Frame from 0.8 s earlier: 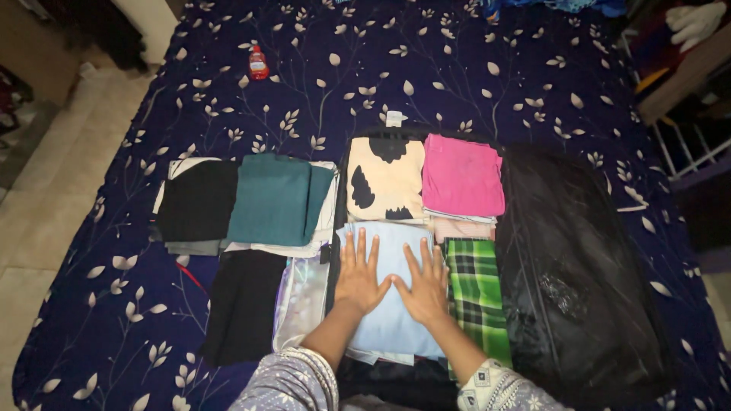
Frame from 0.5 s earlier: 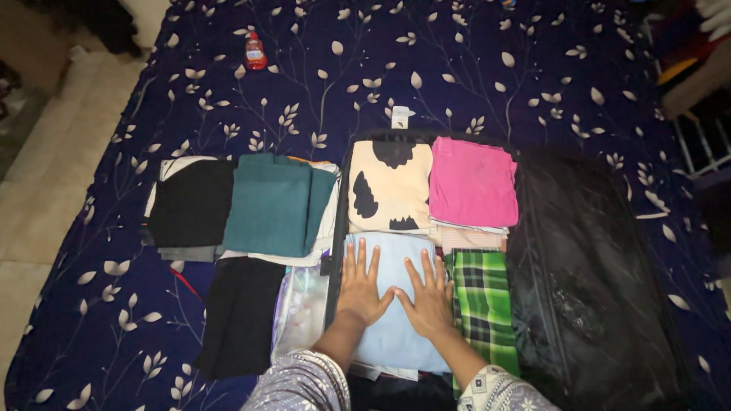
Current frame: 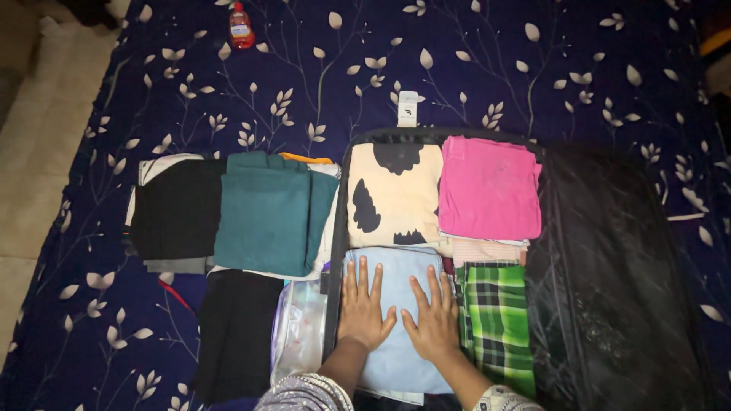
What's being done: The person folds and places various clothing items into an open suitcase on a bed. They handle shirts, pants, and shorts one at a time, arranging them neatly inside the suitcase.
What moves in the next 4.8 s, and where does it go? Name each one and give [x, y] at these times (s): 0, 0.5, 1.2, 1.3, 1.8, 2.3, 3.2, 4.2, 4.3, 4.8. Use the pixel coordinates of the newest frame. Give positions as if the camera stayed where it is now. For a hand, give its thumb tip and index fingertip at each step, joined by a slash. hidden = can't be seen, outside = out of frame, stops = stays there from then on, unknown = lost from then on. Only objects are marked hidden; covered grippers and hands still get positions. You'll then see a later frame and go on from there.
black shorts with white sunburst print: [178, 210] [178, 210] [178, 210] [178, 210] [178, 210] [179, 220] [170, 218] [238, 317] [279, 323] [399, 336]
left hand: [394, 309]/[377, 263] [396, 306]/[378, 260] [349, 313]/[343, 272] [297, 307]/[284, 268] [163, 282]/[144, 267] [167, 255]/[154, 244] [188, 252]/[201, 252] [196, 263]/[236, 254] [245, 261]/[283, 258] [360, 290]/[345, 268]
right hand: [403, 312]/[413, 277] [405, 310]/[415, 275] [373, 305]/[370, 294] [330, 304]/[324, 294] [233, 272]/[236, 261] [220, 228]/[223, 216] [176, 197]/[182, 168] [288, 296]/[316, 261] [328, 323]/[348, 277] [437, 327]/[459, 283]

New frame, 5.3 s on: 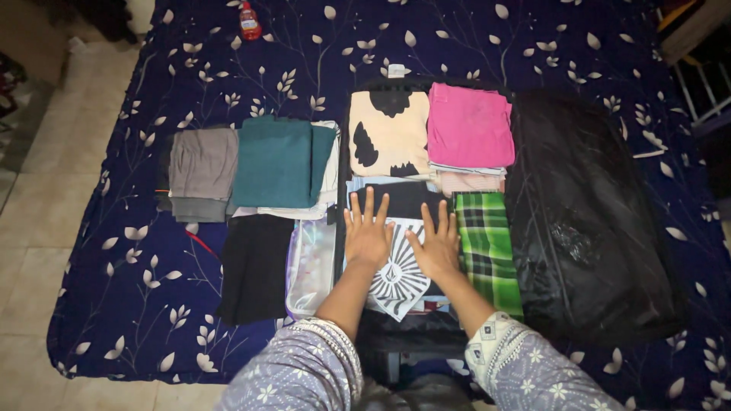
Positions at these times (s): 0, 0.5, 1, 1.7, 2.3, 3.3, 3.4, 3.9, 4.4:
black shorts with white sunburst print: [401, 242] [395, 239] [396, 236] [417, 243] stops
folded grey clothes: [203, 171] [203, 171] [203, 171] [203, 171] [210, 180] [227, 192] [224, 189] [226, 186] [353, 206]
left hand: [394, 223]/[386, 193] [389, 225]/[382, 194] [391, 223]/[383, 192] [289, 207]/[270, 184] [178, 205]/[166, 200] [193, 193]/[196, 190] [189, 192]/[191, 186] [183, 199]/[183, 183] [312, 220]/[304, 191]
right hand: [407, 232]/[426, 203] [400, 236]/[420, 209] [403, 234]/[422, 206] [323, 217]/[325, 200] [240, 200]/[254, 193] [226, 196]/[241, 187] [222, 194]/[237, 184] [231, 195]/[246, 176] [369, 227]/[384, 203]

